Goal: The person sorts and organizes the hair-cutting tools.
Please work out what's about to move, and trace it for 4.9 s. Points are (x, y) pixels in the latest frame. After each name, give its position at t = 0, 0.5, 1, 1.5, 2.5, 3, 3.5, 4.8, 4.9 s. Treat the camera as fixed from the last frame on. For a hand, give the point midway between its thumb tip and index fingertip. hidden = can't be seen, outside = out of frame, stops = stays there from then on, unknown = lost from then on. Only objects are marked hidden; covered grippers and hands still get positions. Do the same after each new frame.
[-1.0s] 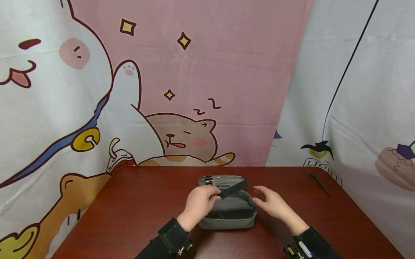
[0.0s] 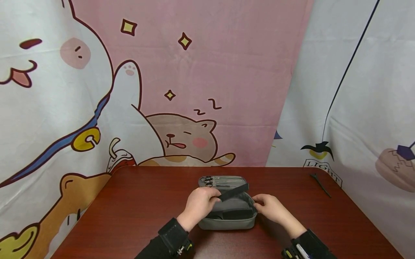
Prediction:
black comb: (231, 193) (232, 198) (232, 202) (232, 206) (233, 209) stops
left hand: (224, 199) (223, 203) (223, 205) (223, 208) (221, 210) (221, 211) (222, 198) (207, 193) (207, 194)

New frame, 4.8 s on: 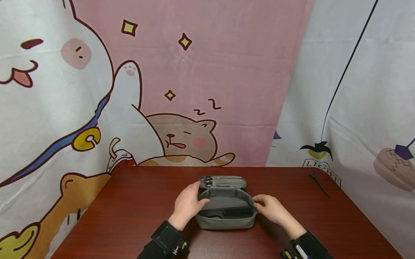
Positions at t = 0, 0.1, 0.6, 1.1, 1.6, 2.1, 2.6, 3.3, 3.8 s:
left hand: (207, 192) (206, 193) (205, 196) (203, 199) stops
right hand: (255, 204) (255, 204) (255, 204) (255, 204) (259, 200) (280, 189) (302, 186) (321, 188) (327, 192)

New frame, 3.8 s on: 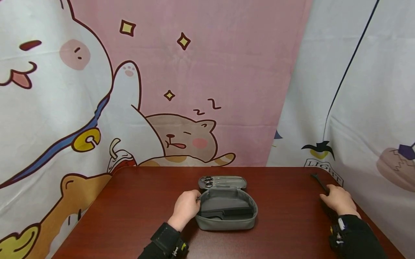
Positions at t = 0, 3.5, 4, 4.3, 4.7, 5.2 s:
long black hair clip: (322, 184) hidden (309, 185) (305, 184) (296, 182) (281, 180)

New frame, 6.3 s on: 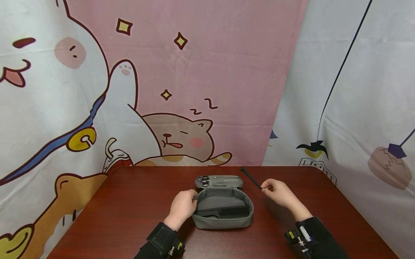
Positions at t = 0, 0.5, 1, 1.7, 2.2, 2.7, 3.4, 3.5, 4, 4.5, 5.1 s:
long black hair clip: (252, 179) (243, 181) (233, 186) (231, 195) (231, 196) (227, 197) (225, 194) (225, 195) (224, 194) (222, 196) (219, 199)
left hand: (199, 200) (203, 192) (221, 187) (230, 195) (228, 198) (225, 197) (223, 196) (223, 196) (222, 196) (220, 198) (218, 202)
right hand: (266, 191) (256, 194) (247, 199) (240, 205) (239, 202) (242, 190) (248, 194) (249, 195) (249, 199) stops

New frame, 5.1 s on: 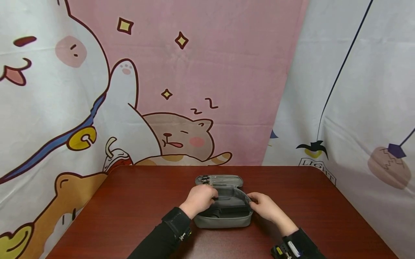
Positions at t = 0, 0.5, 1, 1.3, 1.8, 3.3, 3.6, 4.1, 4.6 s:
left hand: (218, 202) (217, 202) (217, 201) (217, 197) (209, 188) (197, 181) (196, 182) (199, 183) (200, 184)
right hand: (250, 201) (251, 202) (250, 201) (249, 196) (247, 189) (247, 183) (246, 184) (245, 184) (242, 187)

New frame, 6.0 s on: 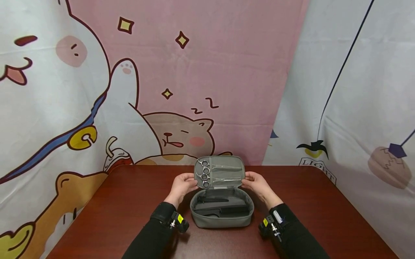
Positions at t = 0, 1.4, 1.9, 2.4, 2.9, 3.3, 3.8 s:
left hand: (199, 180) (197, 183) (197, 186) (198, 188) (198, 192) (198, 195) (198, 196)
right hand: (244, 179) (246, 182) (246, 184) (247, 187) (247, 190) (247, 193) (247, 195)

